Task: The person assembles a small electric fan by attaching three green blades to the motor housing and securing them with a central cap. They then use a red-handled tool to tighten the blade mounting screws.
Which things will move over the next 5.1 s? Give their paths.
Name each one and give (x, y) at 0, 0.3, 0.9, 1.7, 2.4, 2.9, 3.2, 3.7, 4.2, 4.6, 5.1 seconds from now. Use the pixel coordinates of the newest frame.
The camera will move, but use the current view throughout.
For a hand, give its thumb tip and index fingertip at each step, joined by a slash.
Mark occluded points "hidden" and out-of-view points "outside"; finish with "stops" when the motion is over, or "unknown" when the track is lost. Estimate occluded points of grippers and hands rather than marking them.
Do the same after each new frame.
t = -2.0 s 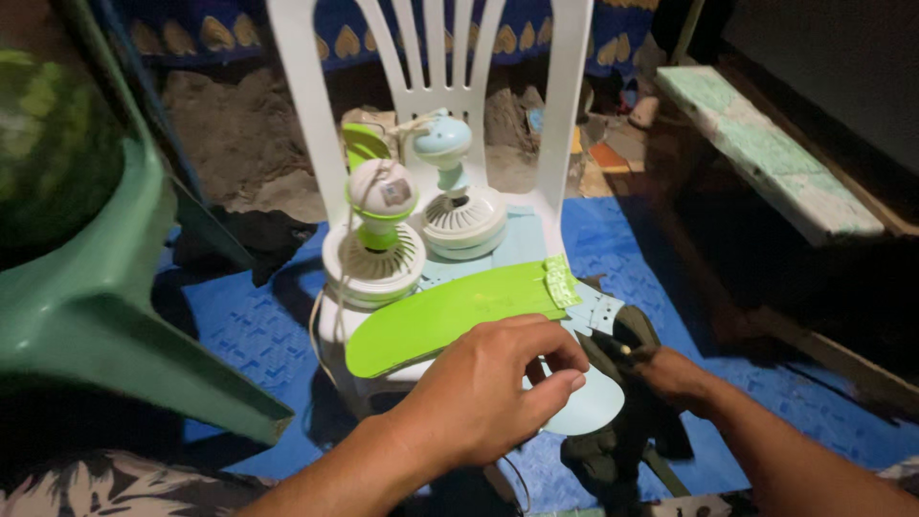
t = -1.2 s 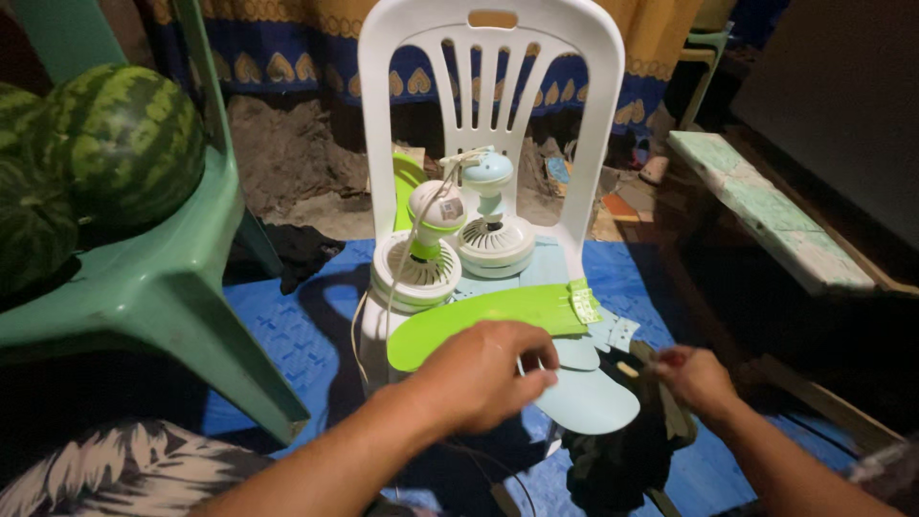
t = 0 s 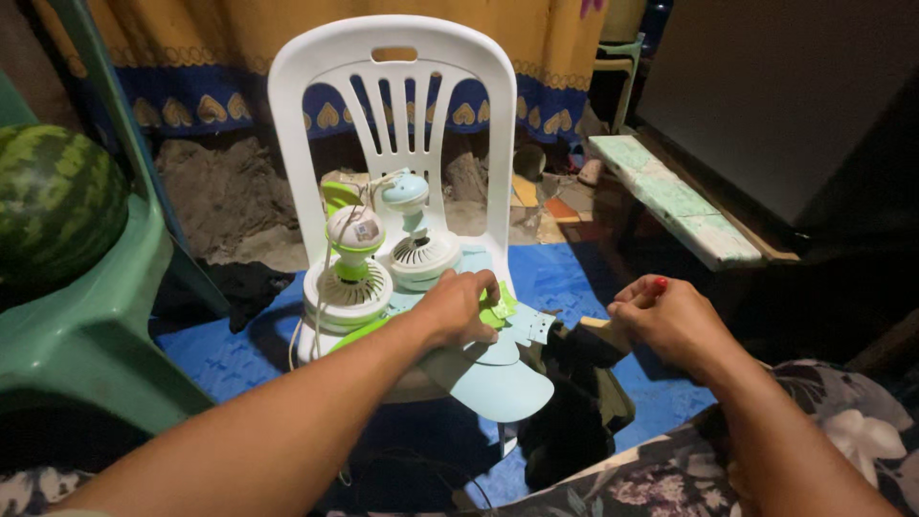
green fan blade: (391, 319) (383, 320) (441, 336) (293, 309) (313, 362) (312, 344) (289, 328) (325, 319) (325, 335) (357, 361) (368, 369)
red-tipped wooden paintbrush: (619, 323) (627, 326) (627, 324) (694, 249) (444, 256) (368, 264) (407, 310) (428, 271) (441, 283) (451, 265) (493, 254)
left hand: (491, 340)/(490, 300) (491, 333)/(493, 290) (503, 306)/(507, 250) (220, 168)/(253, 127) (237, 248)/(271, 209) (228, 230)/(240, 198) (204, 225)/(207, 186) (247, 215)/(253, 171) (268, 231)/(275, 190) (318, 260)/(326, 225) (319, 262)/(317, 245)
right hand: (616, 308)/(620, 307) (624, 312)/(622, 313) (631, 311)/(624, 311) (678, 225)/(686, 238) (445, 237)/(437, 241) (365, 265)/(351, 255) (397, 310)/(385, 309) (421, 275)/(406, 276) (424, 271)/(414, 286) (451, 256)/(439, 261) (493, 235)/(480, 248)

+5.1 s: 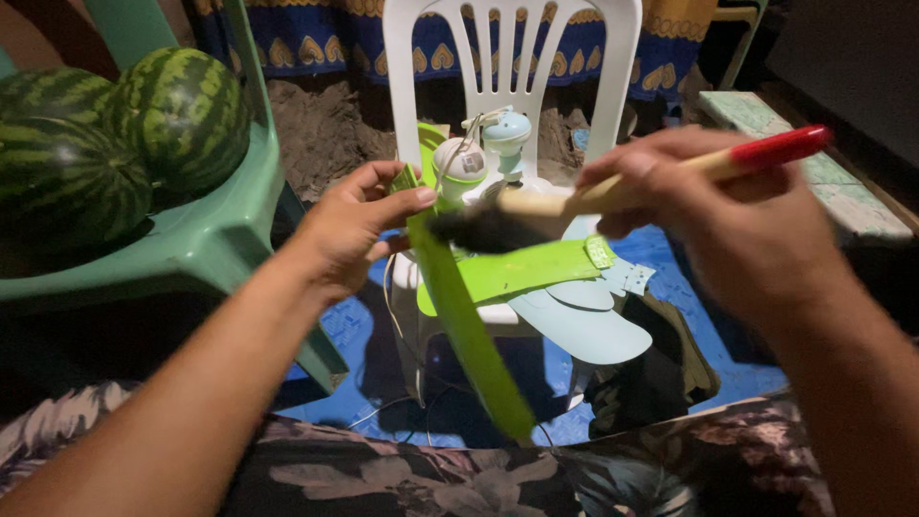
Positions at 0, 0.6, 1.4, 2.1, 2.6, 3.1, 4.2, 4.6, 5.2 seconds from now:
green fan blade: (457, 309) (444, 331) (463, 331) (467, 329) (456, 320) (463, 327) (440, 338) (429, 327) (403, 336)
red-tipped wooden paintbrush: (620, 191) (566, 224) (504, 267) (531, 252) (550, 214) (522, 241) (578, 215) (572, 214) (566, 234)
left hand: (424, 197)/(420, 182) (400, 221)/(416, 225) (401, 224)/(398, 231) (404, 228)/(405, 233) (403, 226)/(408, 233) (404, 227)/(411, 235) (386, 221)/(399, 233) (373, 206)/(386, 212) (391, 217)/(406, 216)
right hand: (628, 167)/(603, 185) (564, 220)/(538, 225) (487, 270)/(468, 266) (525, 253)/(512, 246) (548, 216)/(533, 211) (518, 239)/(497, 240) (576, 207)/(554, 205) (566, 209)/(544, 213) (561, 220)/(542, 227)

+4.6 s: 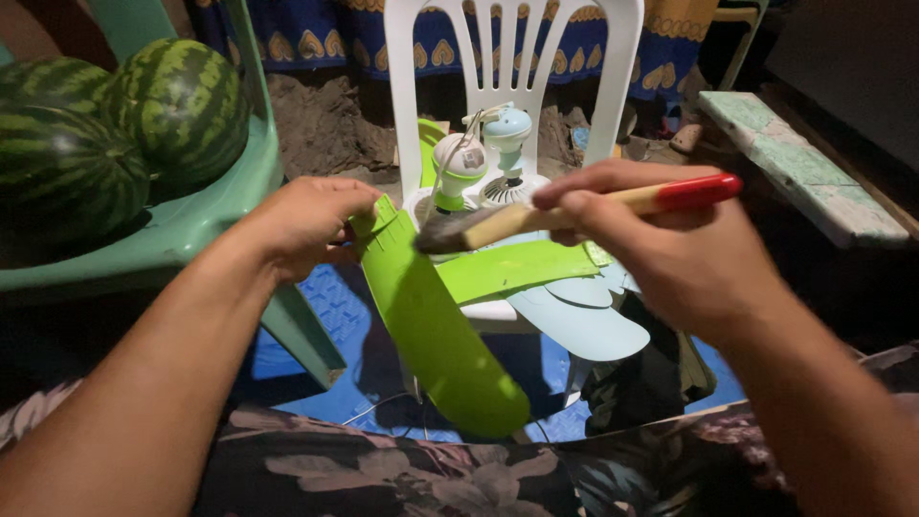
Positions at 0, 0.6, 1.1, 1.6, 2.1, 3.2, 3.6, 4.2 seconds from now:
green fan blade: (431, 325) (405, 334) (419, 338) (405, 298) (398, 286) (404, 291) (440, 353) (408, 312)
red-tipped wooden paintbrush: (577, 211) (571, 231) (544, 246) (572, 262) (588, 289) (603, 255) (479, 309) (558, 361)
left hand: (375, 203)/(388, 209) (393, 214)/(407, 213) (402, 219)/(410, 229) (363, 179)/(376, 189) (348, 167)/(362, 173) (357, 182)/(362, 192) (407, 238)/(391, 239) (367, 214)/(349, 214)
right hand: (572, 206)/(549, 210) (567, 217)/(546, 225) (518, 256)/(517, 245) (544, 270)/(533, 262) (562, 298)/(562, 296) (593, 253)/(583, 262) (435, 334)/(431, 319) (548, 403)/(545, 399)

